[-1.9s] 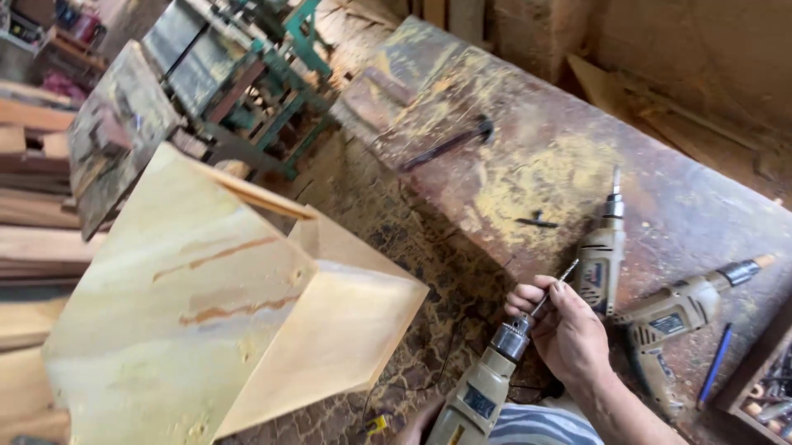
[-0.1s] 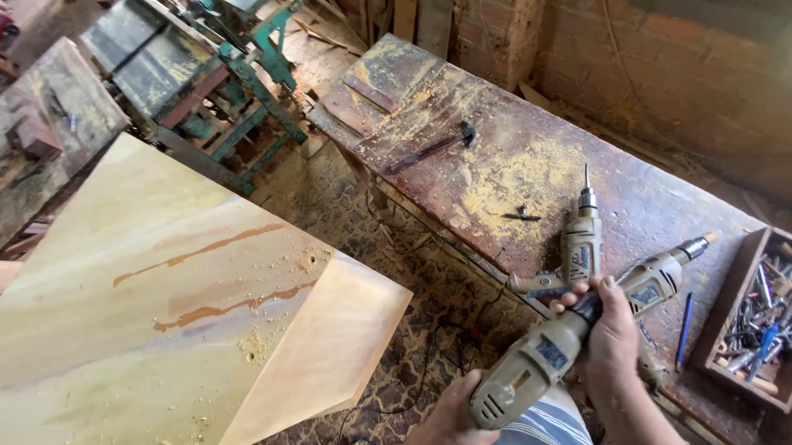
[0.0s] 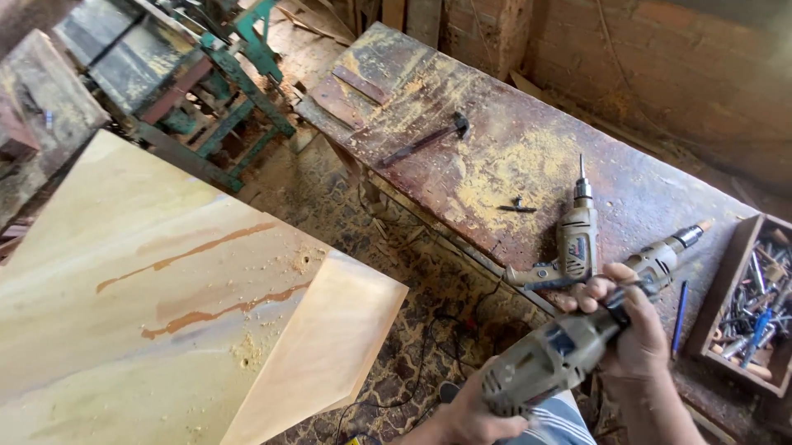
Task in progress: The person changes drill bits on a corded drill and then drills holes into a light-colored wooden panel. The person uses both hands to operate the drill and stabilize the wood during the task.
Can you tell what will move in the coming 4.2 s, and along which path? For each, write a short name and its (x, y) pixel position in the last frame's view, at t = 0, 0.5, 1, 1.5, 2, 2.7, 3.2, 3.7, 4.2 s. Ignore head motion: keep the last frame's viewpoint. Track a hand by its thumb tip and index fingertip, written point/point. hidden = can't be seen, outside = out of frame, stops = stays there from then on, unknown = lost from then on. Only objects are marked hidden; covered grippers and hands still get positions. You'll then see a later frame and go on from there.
olive Crown corded drill: (554, 356) (633, 331) (672, 300) (650, 261) (563, 191) (515, 203) stops
T-shaped metal chuck key: (516, 208) (516, 208) (511, 201) (507, 195) (502, 189) (486, 178) (524, 139) stops
left hand: outside/(546, 395) (528, 288)/(523, 290) (536, 225)/(525, 221) (526, 222)/(524, 225) (490, 197)/(494, 197) (469, 193)/(468, 189) (508, 166)/(504, 160) (526, 159)/(524, 161) (526, 160)/(518, 162)
right hand: (625, 285)/(613, 279) (644, 271)/(642, 274) (661, 268)/(661, 269) (657, 243)/(651, 246) (601, 186)/(589, 196) (527, 169)/(522, 176) (531, 168)/(536, 171) (531, 173)/(535, 168) (527, 175)/(530, 174)

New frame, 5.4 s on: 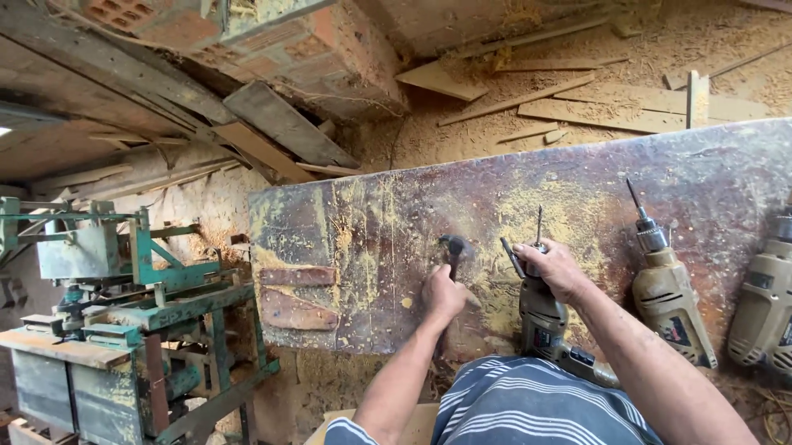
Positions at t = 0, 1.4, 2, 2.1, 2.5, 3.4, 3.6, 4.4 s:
T-shaped metal chuck key: (512, 257) (498, 265) (496, 278) (501, 278) stops
claw hammer with dark handle: (447, 290) (422, 283) (422, 283) (422, 283) (422, 283) (422, 283) (422, 283) (442, 324)
left hand: (455, 280)/(451, 273) (505, 274)/(500, 270) (500, 271)/(497, 271) (504, 270)/(501, 272) (508, 267)/(504, 270) (514, 281)/(506, 281) (489, 281)/(478, 278) (479, 312)/(471, 314)
right hand: (516, 249)/(521, 256) (517, 281)/(511, 269) (524, 274)/(514, 255) (524, 276)/(515, 255) (528, 281)/(525, 254) (514, 269)/(515, 267) (512, 269)/(513, 272) (511, 272)/(516, 281)

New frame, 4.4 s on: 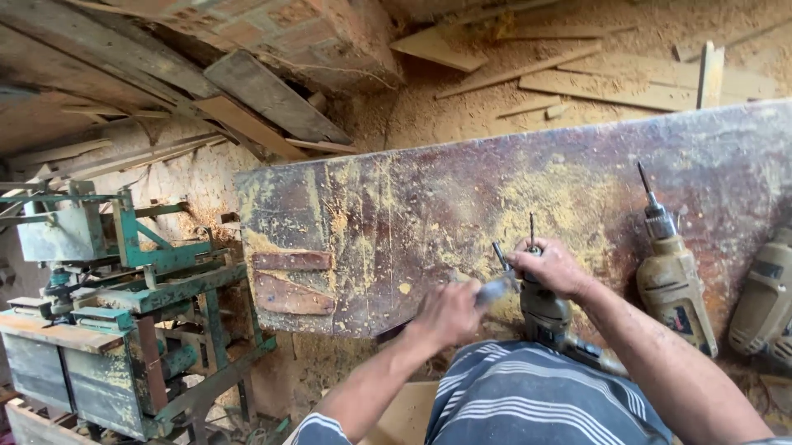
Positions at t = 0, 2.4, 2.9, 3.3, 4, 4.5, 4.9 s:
olive Crown corded drill: (544, 311) outside outside outside outside outside outside
T-shaped metal chuck key: (504, 260) hidden hidden hidden hidden outside outside
claw hammer with dark handle: (443, 313) outside stops
right hand: (511, 258)/(516, 267) outside outside outside outside outside outside

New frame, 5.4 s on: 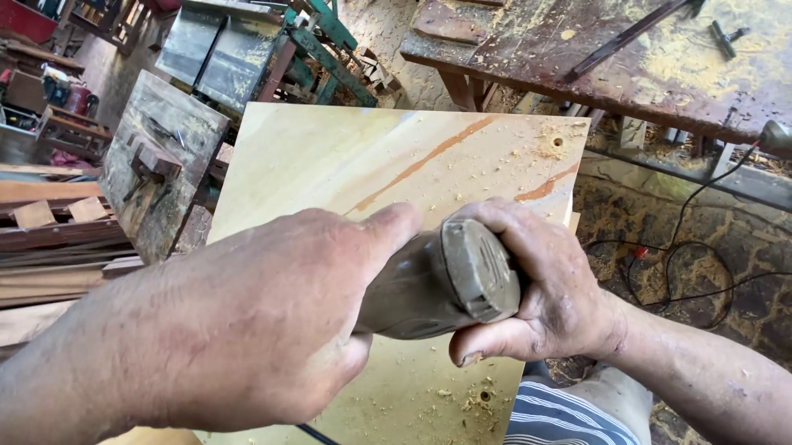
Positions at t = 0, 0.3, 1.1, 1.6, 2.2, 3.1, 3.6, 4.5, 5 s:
olive Crown corded drill: (445, 278) (443, 282) (436, 277) (411, 300) (409, 291) (465, 279) (383, 335) (421, 327) (425, 308)
left hand: (350, 344)/(382, 241) (341, 348)/(375, 240) (375, 363)/(386, 257) (321, 399)/(349, 232) (311, 389)/(342, 259) unknown
right hand: (464, 368)/(465, 219) (470, 372)/(462, 219) (480, 344)/(445, 234) (461, 366)/(435, 236) (451, 362)/(430, 236) (503, 329)/(452, 250) (506, 339)/(445, 251) (496, 159)/(513, 102) (524, 137)/(521, 125)

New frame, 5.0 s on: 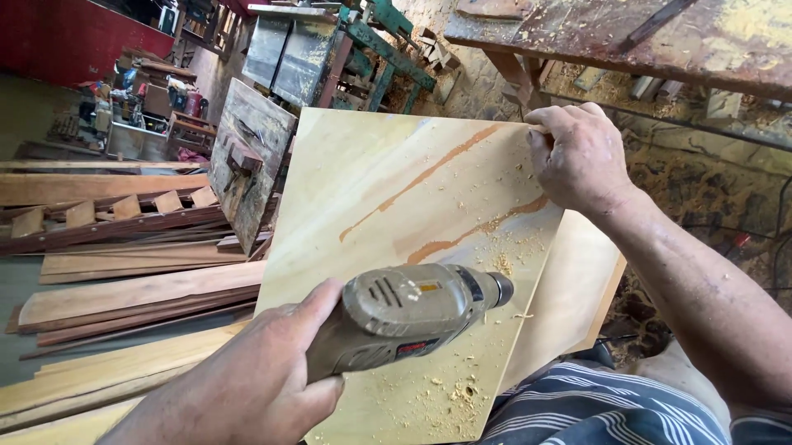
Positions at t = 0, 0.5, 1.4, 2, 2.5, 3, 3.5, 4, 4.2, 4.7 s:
olive Crown corded drill: (402, 315) (389, 334) (290, 309) (408, 153) (405, 166) (386, 178) (405, 172) (414, 149) (422, 150) (391, 121)
left hand: (337, 389)/(339, 290) (322, 407)/(318, 308) (147, 376)/(160, 287) (340, 217)/(329, 115) (340, 229)/(347, 123) (338, 233)/(331, 132) (347, 232)/(325, 131) (360, 207)/(347, 126) (360, 210)/(341, 102) (325, 191)/(348, 57)
right hand: (534, 135)/(532, 122) (539, 130)/(535, 125) (598, 115)/(575, 115) (583, 124)/(561, 131) (581, 124)/(558, 134) (583, 122)/(558, 132) (599, 116)/(577, 114) (512, 177)/(497, 151) (518, 182)/(474, 135) (497, 177)/(482, 132)

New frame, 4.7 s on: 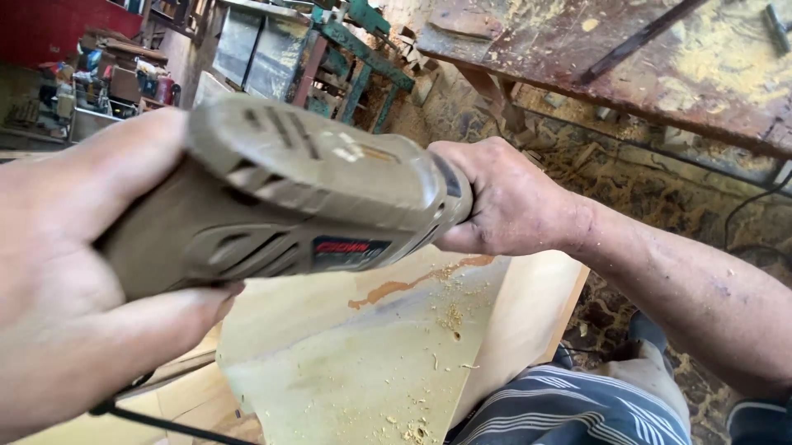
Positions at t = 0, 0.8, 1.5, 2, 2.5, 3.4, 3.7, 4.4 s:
olive Crown corded drill: (316, 198) (381, 207) (407, 202) (413, 198) (417, 197) (415, 191) (403, 192) (416, 172)
left hand: (234, 288)/(257, 149) (298, 266)/(251, 221) (295, 227)/(292, 203) (304, 233)/(307, 202) (326, 234)/(320, 193) (319, 257)/(310, 202) (298, 255)/(296, 197) (316, 237)/(306, 174)
right hand: (434, 239)/(419, 194) (442, 241)/(428, 186) (457, 245)/(445, 188) (461, 244)/(444, 185) (463, 244)/(448, 203) (458, 235)/(448, 193) (449, 238)/(441, 194) (461, 230)/(447, 199)

